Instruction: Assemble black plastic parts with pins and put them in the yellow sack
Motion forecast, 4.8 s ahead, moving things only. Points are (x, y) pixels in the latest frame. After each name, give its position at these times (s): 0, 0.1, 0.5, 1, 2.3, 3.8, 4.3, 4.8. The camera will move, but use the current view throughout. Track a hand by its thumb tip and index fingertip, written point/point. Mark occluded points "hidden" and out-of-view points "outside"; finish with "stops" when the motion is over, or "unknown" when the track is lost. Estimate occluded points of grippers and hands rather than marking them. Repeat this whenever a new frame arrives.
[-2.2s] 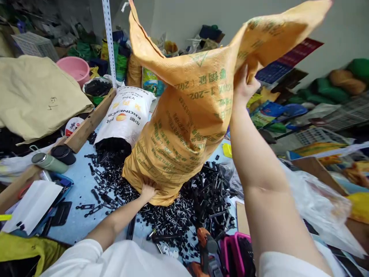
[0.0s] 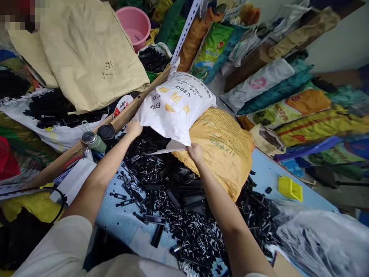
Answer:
white printed sack: (174, 108) (178, 108) (167, 113) stops
black plastic channel housing: (157, 235) (157, 235) (157, 235) (157, 235) (151, 252) (156, 245) (162, 250) (162, 250)
right hand: (185, 142)/(185, 150) (189, 144)/(191, 154) (163, 197)/(167, 202) (157, 221)/(159, 221) (149, 273)/(155, 262) (158, 257)/(163, 243) outside outside

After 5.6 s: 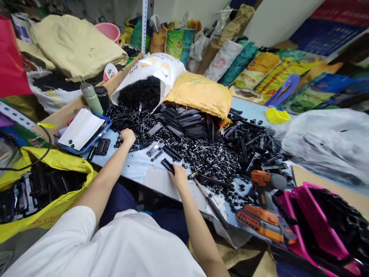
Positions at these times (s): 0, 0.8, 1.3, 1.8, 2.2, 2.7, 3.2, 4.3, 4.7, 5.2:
black plastic channel housing: (168, 166) (168, 172) (168, 176) (171, 169) (172, 170) (163, 182) (168, 181) (161, 180) (160, 177) (152, 171)
small black plastic lever: hidden (153, 162) (162, 167) (167, 169) (168, 167) hidden hidden hidden hidden hidden
long black plastic arm: hidden hidden hidden hidden hidden hidden (177, 185) (168, 186) stops
right hand: (171, 171)/(173, 164) (167, 176)/(169, 168) (170, 167)/(166, 161) (171, 171)/(171, 159) (169, 171)/(173, 158) (195, 172)/(193, 168) (183, 187)/(185, 183) (171, 190)/(173, 188) (170, 185)/(174, 184) (170, 181)/(171, 179)

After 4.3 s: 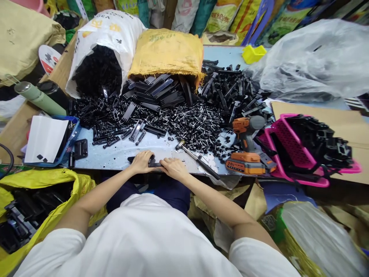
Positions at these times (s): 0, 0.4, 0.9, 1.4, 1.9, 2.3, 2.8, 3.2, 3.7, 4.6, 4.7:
black plastic channel housing: (149, 162) (147, 159) (137, 156) (137, 156) (147, 162) (149, 163) (151, 163) (159, 159) stops
long black plastic arm: (159, 164) (157, 160) (158, 162) (158, 163) (158, 165) (160, 163) (162, 163) (173, 163) (176, 163) (172, 164) (172, 164)
left hand: (157, 169)/(154, 156) (155, 166)/(152, 153) (166, 148)/(164, 141) (170, 159)/(168, 146) (157, 169)/(154, 158) (159, 168)/(156, 158) (161, 167)/(157, 158) (169, 144)/(172, 141) (147, 146)/(146, 148) (150, 157)/(147, 150) (157, 162)/(157, 154)
right hand: (160, 167)/(163, 164) (157, 163)/(162, 160) (158, 159)/(160, 157) (160, 159)/(158, 156) (160, 165)/(164, 163) (162, 165)/(166, 162) (163, 165)/(168, 161) (176, 162)/(179, 160) (172, 141)/(170, 141) (172, 158)/(168, 157) (172, 159)/(167, 157)

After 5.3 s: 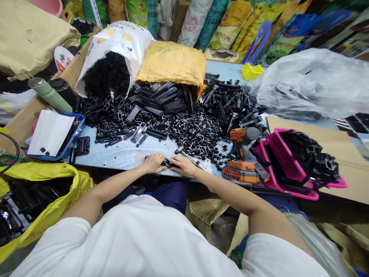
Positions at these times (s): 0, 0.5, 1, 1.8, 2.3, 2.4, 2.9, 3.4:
black plastic channel housing: (164, 162) (159, 163) (157, 189) (160, 146) (152, 139) stops
black plastic channel housing: (156, 134) (156, 134) (156, 134) (152, 130) (162, 143) (159, 150) (153, 155) (150, 149)
long black plastic arm: (172, 165) (169, 168) (170, 194) hidden hidden hidden hidden hidden
left hand: (166, 167)/(165, 159) (160, 157)/(155, 160) (154, 174)/(154, 180) (162, 154)/(159, 144) (114, 145)/(115, 144) (117, 146)/(117, 144) (143, 151)/(145, 145) (145, 150)/(146, 141)
right hand: (172, 168)/(167, 159) (169, 171)/(176, 169) (175, 192)/(174, 188) (155, 131)/(154, 126) (161, 139)/(158, 142) (155, 147)/(155, 145) (152, 146)/(150, 141) (152, 149)/(152, 137)

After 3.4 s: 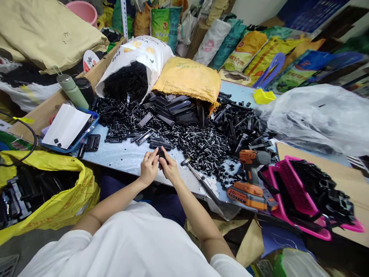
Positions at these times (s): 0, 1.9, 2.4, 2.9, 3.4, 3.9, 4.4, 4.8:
black plastic channel housing: (161, 156) (158, 163) (161, 164) (160, 166) stops
small black plastic lever: (158, 155) (148, 168) (149, 169) stops
long black plastic arm: hidden hidden hidden hidden (190, 152) (174, 168) stops
left hand: (156, 156)/(158, 148) (153, 169)/(153, 161) (159, 167)/(165, 165) (160, 168)/(165, 165) (147, 157)/(146, 151) (135, 159)/(136, 155) stops

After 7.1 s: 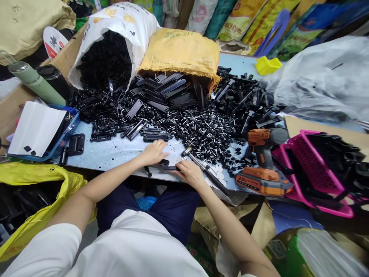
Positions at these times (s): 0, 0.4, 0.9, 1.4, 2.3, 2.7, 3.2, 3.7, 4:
black plastic channel housing: (156, 138) (156, 138) (156, 138) (156, 138) (156, 138) (156, 138) (154, 145) (151, 146) (151, 146)
black plastic channel housing: (159, 162) (159, 162) (159, 162) (157, 166) (163, 165) (174, 221) (155, 138) (152, 139) (152, 139)
black plastic channel housing: hidden hidden hidden hidden hidden hidden hidden (155, 161) (163, 167)
long black plastic arm: (172, 168) (178, 172) (181, 174) (176, 174) (175, 170) (185, 231) hidden hidden hidden
left hand: (167, 152)/(166, 145) (172, 121)/(173, 122) (144, 152)/(144, 152) (147, 159)/(150, 156) (163, 167)/(159, 161) (155, 211)/(173, 207) (165, 153)/(165, 144) (111, 131)/(106, 131) (136, 148)/(134, 142)
right hand: (174, 171)/(176, 167) (182, 159)/(182, 154) (191, 125)/(190, 125) (171, 162)/(175, 162) (172, 172)/(180, 168) (177, 198)/(166, 192) (176, 107)/(175, 100) (159, 162)/(154, 153) (162, 172)/(160, 162)

